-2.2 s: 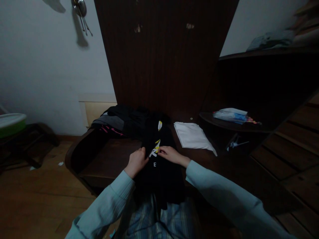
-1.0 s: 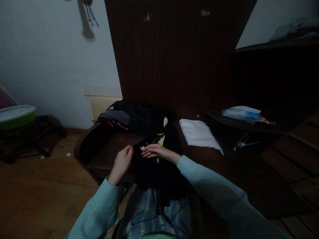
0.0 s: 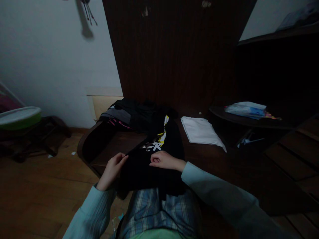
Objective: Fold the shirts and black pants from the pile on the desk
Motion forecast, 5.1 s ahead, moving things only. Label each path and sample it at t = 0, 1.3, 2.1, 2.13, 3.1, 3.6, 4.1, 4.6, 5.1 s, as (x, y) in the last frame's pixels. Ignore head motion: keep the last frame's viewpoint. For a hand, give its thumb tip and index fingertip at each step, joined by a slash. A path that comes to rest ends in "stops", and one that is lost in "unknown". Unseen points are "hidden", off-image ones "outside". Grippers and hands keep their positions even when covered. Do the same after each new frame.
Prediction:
black shirt with yellow and white print: (158, 156) (163, 158) (165, 157) (165, 158) (167, 154) (168, 155) (170, 155) stops
left hand: (129, 156)/(126, 162) (154, 184)/(157, 177) (155, 156)/(157, 150) (155, 157)/(156, 150) (167, 143)/(165, 145) (168, 142)/(165, 140) (162, 136)/(163, 137) stops
right hand: (150, 165)/(152, 165) (160, 135)/(163, 136) (175, 140)/(178, 141) (175, 141)/(178, 142) (186, 158)/(188, 163) (183, 164)/(184, 165) (190, 163)/(191, 166) (185, 170)/(183, 168) (186, 173)/(191, 174)

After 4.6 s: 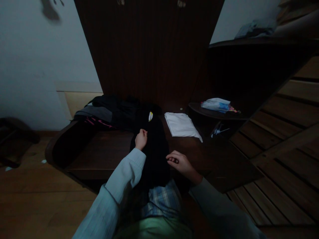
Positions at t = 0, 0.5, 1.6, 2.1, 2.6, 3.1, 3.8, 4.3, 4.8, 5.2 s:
left hand: (146, 132)/(146, 133) (146, 132)/(147, 133) (150, 133)/(149, 129) (150, 133)/(153, 133) (150, 132)/(152, 130) (156, 152)/(158, 141) (162, 160)/(157, 147) (160, 166)/(161, 159) unknown
right hand: (167, 162)/(165, 160) (168, 165)/(172, 165) (168, 178)/(171, 182) (158, 201)/(153, 200) (172, 168)/(171, 165) (171, 166)/(169, 166) (174, 167)/(176, 168) (168, 175)/(169, 179) (164, 175)/(165, 177) (161, 184)/(162, 186)

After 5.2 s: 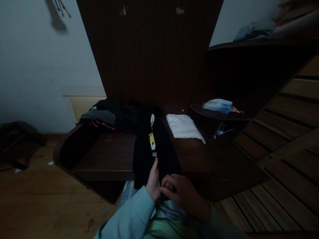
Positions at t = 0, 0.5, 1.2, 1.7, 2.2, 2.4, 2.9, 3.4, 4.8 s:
left hand: (159, 158)/(170, 160) (162, 159)/(162, 150) (157, 160)/(161, 160) (156, 161)/(159, 160) (132, 166)/(131, 170) (133, 174)/(132, 180) (135, 183)/(132, 185) (135, 191)/(129, 196) (151, 160)/(148, 163)
right hand: (163, 186)/(164, 188) (181, 165)/(182, 169) (177, 171)/(177, 172) (178, 172)/(180, 175) (157, 157)/(156, 156) (150, 153)/(152, 154) (151, 152)/(153, 153) (151, 151)/(153, 153) (154, 158)/(153, 157)

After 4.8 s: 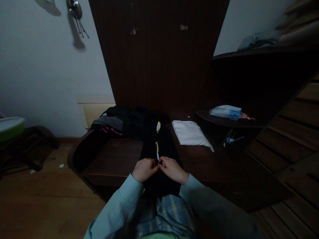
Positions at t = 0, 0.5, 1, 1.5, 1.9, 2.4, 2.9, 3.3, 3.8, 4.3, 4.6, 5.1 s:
left hand: (157, 167)/(154, 170) (157, 163)/(156, 164) (158, 164)/(158, 167) (152, 159)/(155, 156) (153, 174)/(156, 172) (156, 170)/(157, 172) (153, 162)/(154, 163) (137, 155)/(137, 154) (131, 155)/(131, 153) (134, 154)/(134, 154) (152, 164)/(155, 162) (159, 173)/(160, 167)
right hand: (160, 165)/(159, 163) (156, 134)/(155, 134) (155, 129)/(156, 130) (164, 133)/(162, 134) (171, 179)/(169, 178) (169, 178)/(171, 180) (162, 177)/(162, 178) (157, 175)/(160, 176) (161, 174)/(160, 176) (162, 173)/(161, 174) (165, 173)/(165, 175) (167, 168)/(169, 170)

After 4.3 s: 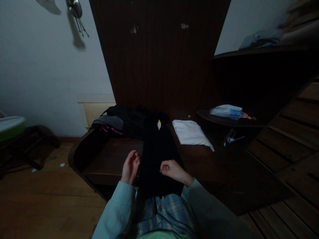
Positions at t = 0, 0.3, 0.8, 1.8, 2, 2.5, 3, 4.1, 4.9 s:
black shirt with yellow and white print: (160, 158) (161, 158) (161, 158) (161, 158) (161, 158) (161, 159) (162, 159) (162, 165) (162, 166)
left hand: (134, 153)/(135, 152) (152, 163)/(155, 161) (159, 172)/(161, 166) (160, 173)/(160, 163) (160, 174)/(160, 164) (143, 178)/(144, 177) (145, 189)/(142, 187) (147, 202)/(148, 205) (146, 213)/(151, 202)
right hand: (162, 171)/(162, 173) (165, 172)/(165, 173) (167, 167)/(169, 169) (167, 166)/(169, 168) (167, 166)/(169, 168) (185, 180)/(187, 185) (188, 191)/(187, 187) (183, 198)/(181, 191) (182, 201)/(190, 184)

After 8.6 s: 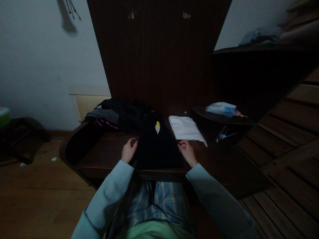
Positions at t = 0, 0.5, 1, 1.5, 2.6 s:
left hand: (137, 142)/(136, 140) (140, 160)/(139, 147) (141, 165)/(141, 147) (143, 169)/(145, 151) (145, 174)/(147, 165)
right hand: (178, 145)/(180, 144) (180, 158)/(181, 154) (179, 162)/(177, 159) (177, 163)/(174, 160) (180, 171)/(178, 164)

